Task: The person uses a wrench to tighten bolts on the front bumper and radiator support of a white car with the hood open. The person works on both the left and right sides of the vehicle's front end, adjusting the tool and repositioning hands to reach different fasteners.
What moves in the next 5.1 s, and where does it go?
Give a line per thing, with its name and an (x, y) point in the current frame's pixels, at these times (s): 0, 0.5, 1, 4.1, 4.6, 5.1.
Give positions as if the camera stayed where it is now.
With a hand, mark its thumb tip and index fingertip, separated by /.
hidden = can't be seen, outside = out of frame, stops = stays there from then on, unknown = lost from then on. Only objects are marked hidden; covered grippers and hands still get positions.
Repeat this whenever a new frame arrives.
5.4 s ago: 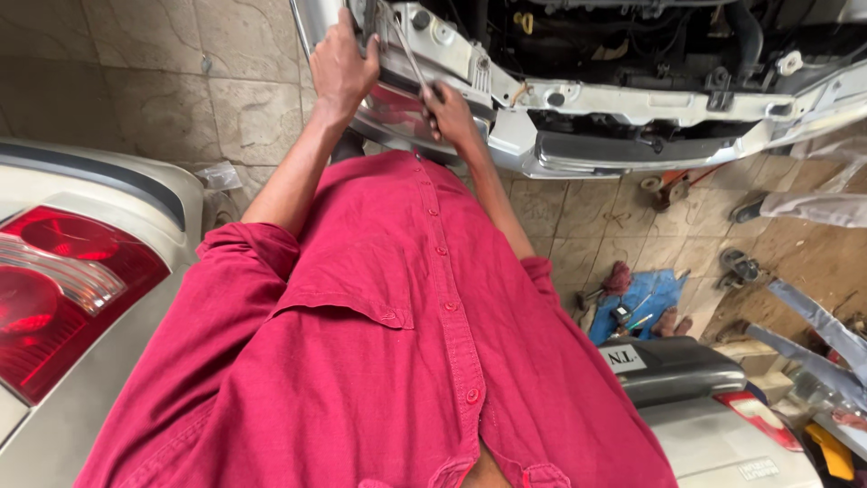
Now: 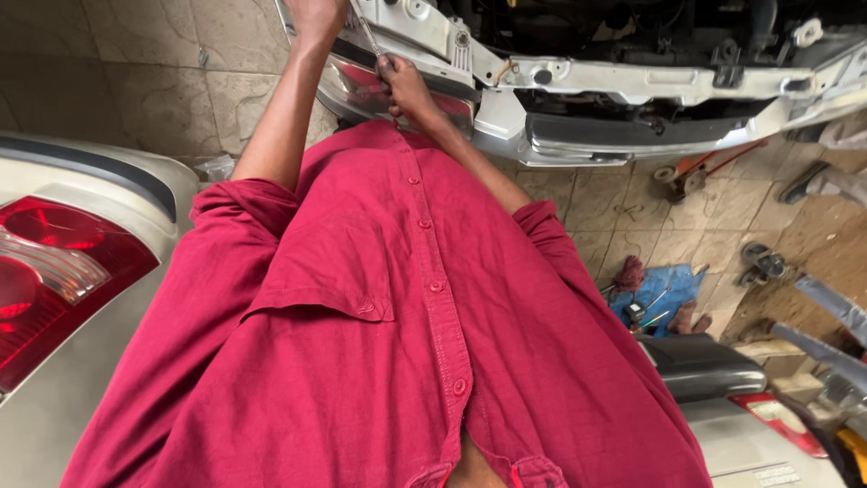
silver ring wrench: (375, 52) (380, 49) (407, 45) (449, 102) (422, 94) (391, 86)
right hand: (380, 55)/(379, 74) (382, 48)/(381, 65) (421, 62)/(417, 75) (468, 88)/(446, 107) (403, 60)/(392, 84) (391, 98)/(392, 111)

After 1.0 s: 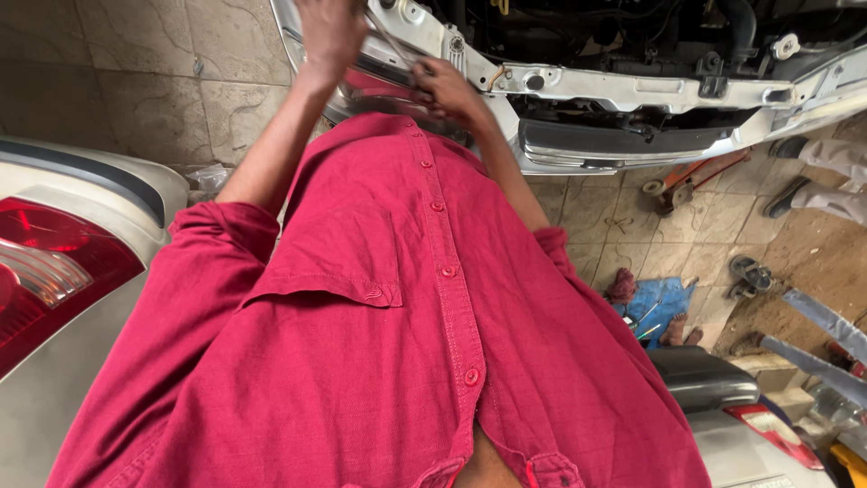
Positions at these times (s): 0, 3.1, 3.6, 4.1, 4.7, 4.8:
silver ring wrench: (401, 53) (443, 109) (416, 101) (386, 93) (532, 149) (544, 152)
right hand: (415, 69)/(411, 82) (461, 95)/(440, 114) (397, 68)/(386, 91) (385, 104)/(387, 117) (573, 158)/(557, 163) (582, 174)/(569, 176)

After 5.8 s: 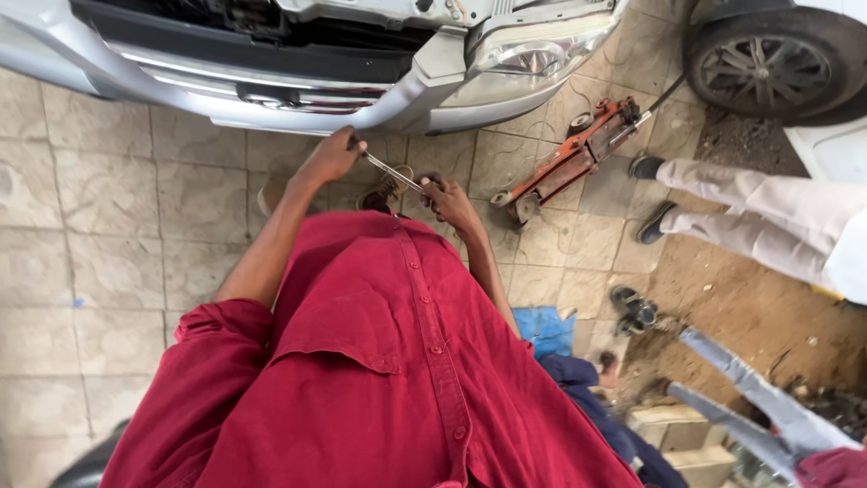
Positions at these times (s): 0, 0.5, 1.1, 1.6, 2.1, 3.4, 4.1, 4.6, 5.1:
silver ring wrench: (393, 172) (320, 115) (382, 64) (365, 45) (332, 92) (295, 80) (284, 72) (353, 14) (407, 43)
left hand: (363, 144)/(352, 143) (287, 80)/(284, 85) (347, 22)/(348, 42) (323, 19)/(327, 57) (276, 68)/(292, 100) (253, 39)/(267, 60) (239, 42)/(242, 66) outside outside
right hand: (423, 180)/(418, 184) (356, 125)/(355, 125) (401, 75)/(404, 59) (393, 48)/(387, 45) (361, 93)/(366, 79) (315, 99)/(317, 86) (315, 69)/(319, 54) (372, 46)/(382, 35) (407, 60)/(412, 62)

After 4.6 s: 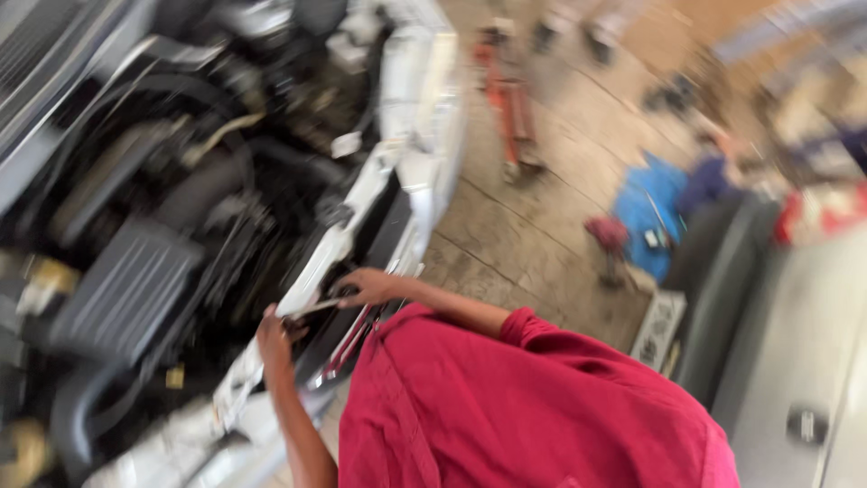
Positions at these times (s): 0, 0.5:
silver ring wrench: (316, 308) (347, 273)
left hand: (270, 312)/(281, 303) (265, 323)/(251, 312)
right hand: (342, 303)/(337, 291) (360, 279)/(361, 274)

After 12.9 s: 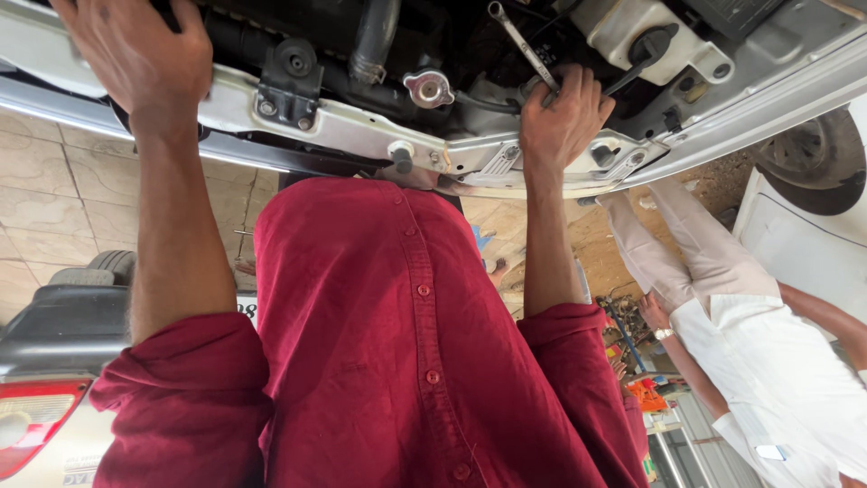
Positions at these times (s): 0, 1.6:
silver ring wrench: (528, 54) outside
left hand: (165, 8)/outside outside
right hand: (546, 83)/(558, 76) outside

